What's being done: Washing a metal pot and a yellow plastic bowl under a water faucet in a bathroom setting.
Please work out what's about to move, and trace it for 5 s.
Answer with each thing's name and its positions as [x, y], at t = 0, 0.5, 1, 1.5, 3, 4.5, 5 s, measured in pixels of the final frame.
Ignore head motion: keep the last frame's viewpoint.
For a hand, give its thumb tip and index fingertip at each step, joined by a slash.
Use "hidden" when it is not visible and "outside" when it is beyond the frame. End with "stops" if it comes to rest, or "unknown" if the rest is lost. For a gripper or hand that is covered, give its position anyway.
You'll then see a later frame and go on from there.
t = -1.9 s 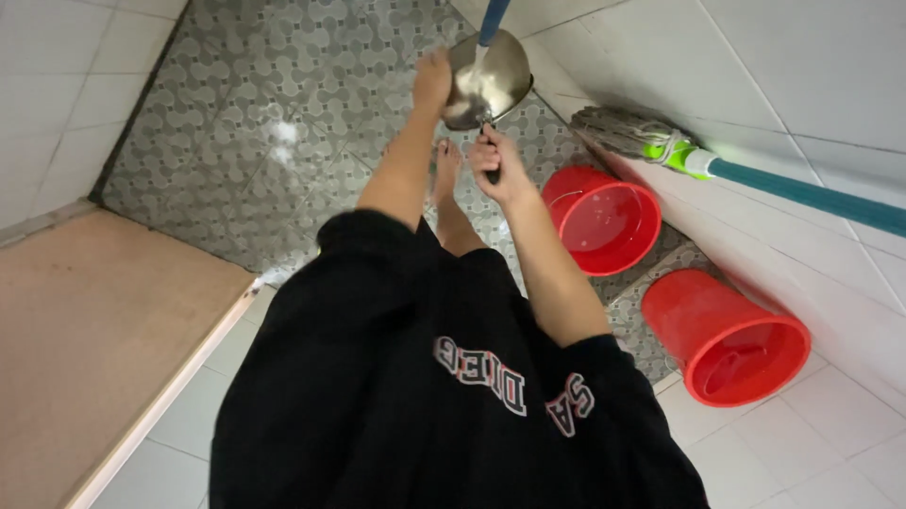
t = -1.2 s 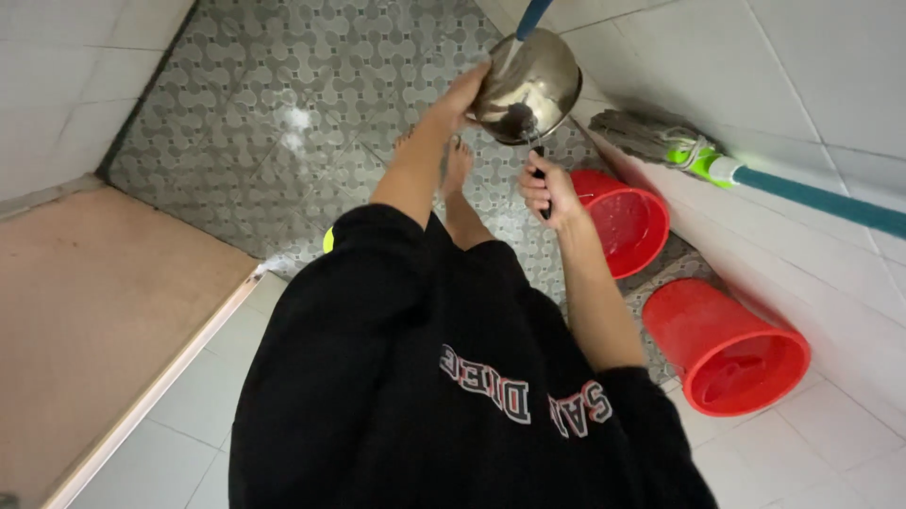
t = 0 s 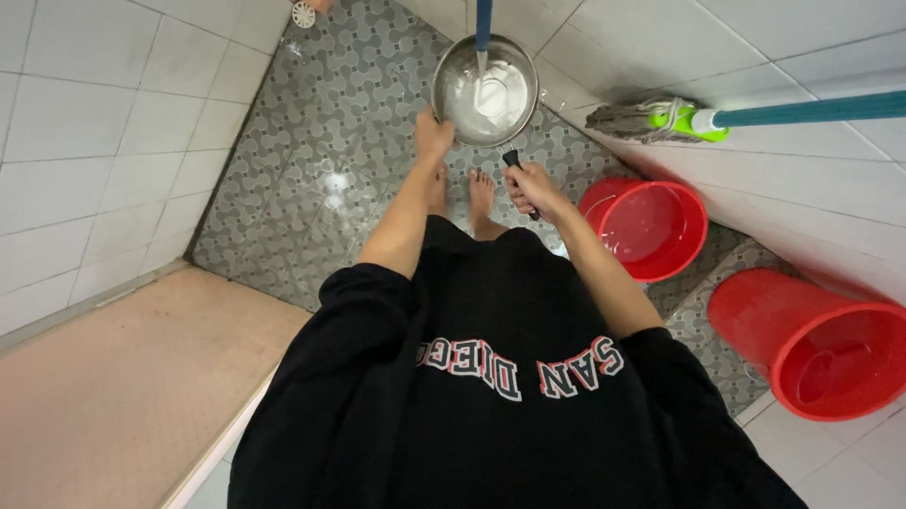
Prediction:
metal pot with black handle: [486, 91] [493, 96] [497, 92] [496, 97] [482, 140] [529, 125] [498, 139]
left hand: [445, 120]/[448, 111] [459, 104]/[455, 63] [534, 84]/[520, 83] [499, 132]/[492, 128] [468, 178]/[470, 172] [418, 185]/[426, 189] [417, 179]/[421, 182]
right hand: [504, 170]/[516, 185] [511, 175]/[519, 188] [520, 183]/[529, 196] [519, 182]/[527, 194] [487, 161]/[487, 170] [529, 172]/[534, 181] [513, 189]/[522, 203]

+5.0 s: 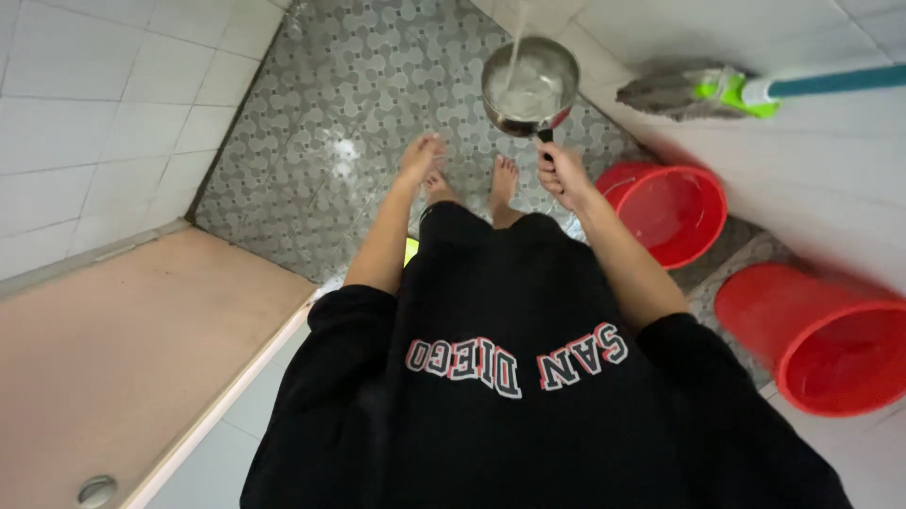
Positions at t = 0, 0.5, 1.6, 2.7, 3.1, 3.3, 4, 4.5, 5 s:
metal pot with black handle: [529, 86] [520, 67] [511, 73] [447, 72] [467, 67] [478, 65] [553, 99] [446, 100] [409, 95]
left hand: [439, 133]/[442, 137] [446, 93]/[452, 96] [466, 81]/[461, 75] [421, 128]/[428, 121] [411, 148]/[416, 141] [415, 145]/[422, 140] [440, 167]/[448, 164] [426, 139]/[437, 139] [366, 99]/[368, 92]
right hand: [542, 143]/[550, 158] [538, 132]/[535, 154] [534, 154]/[548, 169] [443, 102]/[445, 97] [467, 59]/[468, 56] [477, 74]/[479, 69] [548, 148]/[551, 160] [462, 165]/[468, 178] [443, 169]/[442, 189]

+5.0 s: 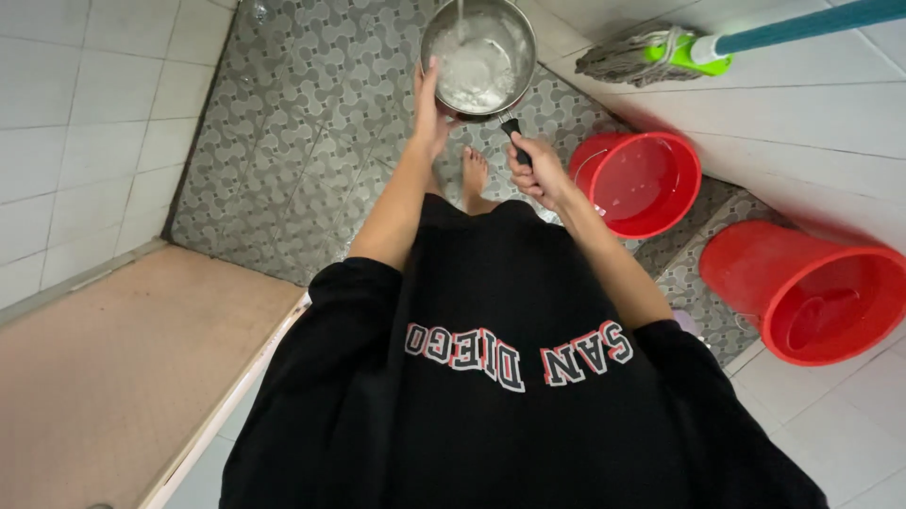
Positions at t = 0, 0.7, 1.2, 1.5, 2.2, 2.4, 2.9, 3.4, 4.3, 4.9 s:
metal pot with black handle: [478, 57] [486, 48] [512, 76] [554, 67] [562, 14] [559, 11] [567, 70] [554, 52] [597, 38] [587, 66]
left hand: [434, 64]/[422, 61] [447, 66]/[427, 43] [540, 47]/[519, 12] outside/[564, 6] [573, 43]/[559, 62] [564, 52]/[560, 74] [546, 126]/[531, 132] [539, 129]/[526, 122] [541, 40]/[528, 35] unknown
right hand: [518, 134]/[517, 156] [515, 127]/[516, 132] [533, 128]/[535, 140] [570, 127]/[565, 144] [543, 76]/[551, 70] [543, 72]/[555, 58] [528, 58]/[533, 60] [530, 92]/[523, 99] [582, 116]/[579, 119] [582, 141]/[586, 132]

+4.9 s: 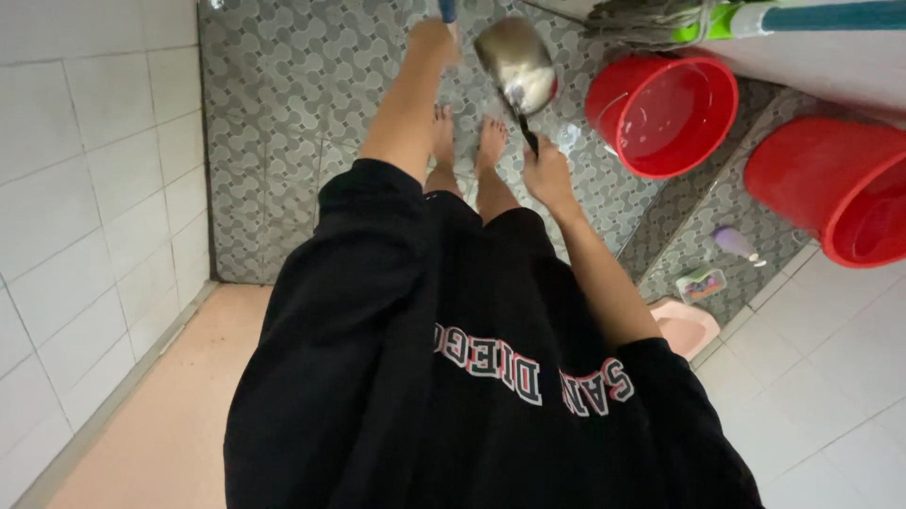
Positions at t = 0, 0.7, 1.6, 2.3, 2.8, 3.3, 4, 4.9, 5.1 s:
metal pot with black handle: [515, 66] [474, 41] [441, 66] [468, 42] [486, 46] [462, 83] [445, 126] [462, 129] [460, 125]
right hand: [528, 146]/[532, 134] [497, 143]/[496, 142] [470, 156]/[473, 156] [479, 141]/[483, 153] [491, 134]/[500, 148] [487, 156]/[498, 172] [487, 182]/[498, 175] [471, 178]/[470, 188] [465, 185]/[471, 188]

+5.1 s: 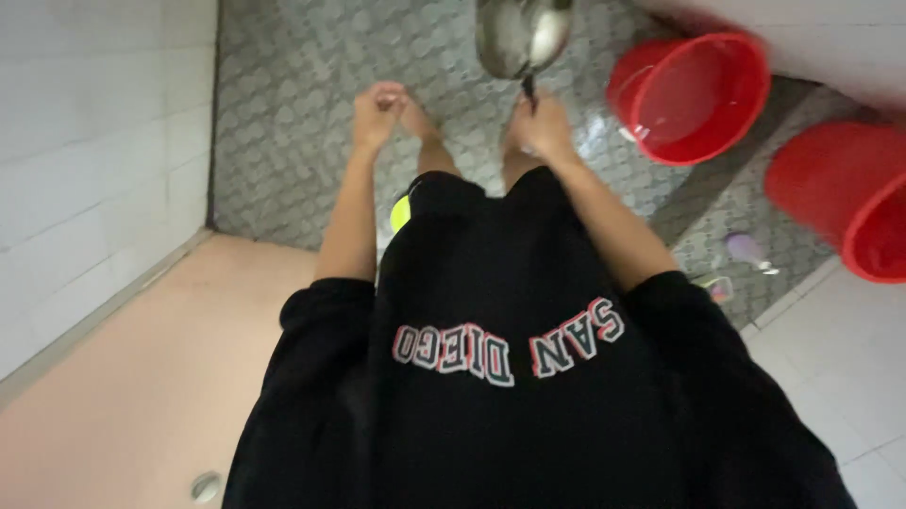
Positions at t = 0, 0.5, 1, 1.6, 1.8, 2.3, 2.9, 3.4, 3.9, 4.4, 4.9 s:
metal pot with black handle: [524, 31] [500, 17] outside outside outside outside outside outside outside outside outside
left hand: [404, 100]/[403, 92] [392, 122]/[391, 116] outside/[380, 2] outside outside outside outside outside outside outside outside
right hand: [524, 102]/[528, 108] [515, 106]/[523, 101] [467, 82]/[476, 92] outside/[413, 12] outside outside outside outside outside/[394, 12] [396, 16]/[409, 21] outside/[398, 20]

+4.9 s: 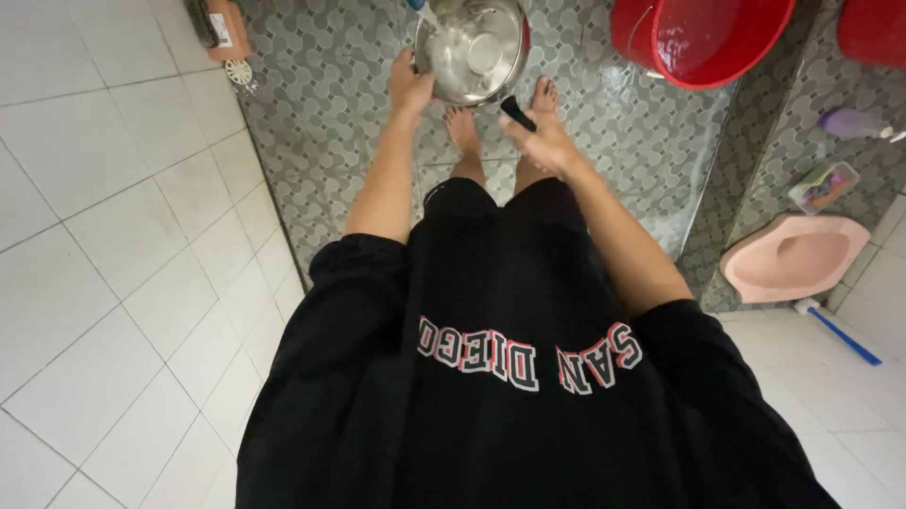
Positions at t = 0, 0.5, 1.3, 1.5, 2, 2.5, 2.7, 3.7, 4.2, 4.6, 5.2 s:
metal pot with black handle: [471, 49] [465, 45] [470, 52] [469, 54] [466, 62] [474, 60] [472, 60] [494, 33] [543, 66] [503, 73] [473, 56]
left hand: [432, 66]/[425, 45] [420, 50]/[404, 39] [421, 57]/[422, 40] [421, 61]/[420, 48] [428, 61]/[411, 51] [430, 55]/[420, 44] [438, 32]/outside [482, 31]/[481, 33] outside/[457, 2] [438, 34]/[430, 40] [431, 80]/[399, 44]
right hand: [503, 121]/[516, 136] [500, 134]/[517, 148] [504, 131]/[521, 148] [503, 136]/[520, 151] [505, 148]/[517, 150] [506, 141]/[520, 156] [507, 140]/[520, 154] [515, 115]/[517, 126] [552, 140]/[564, 127] [533, 150]/[544, 155] [518, 137]/[526, 141]

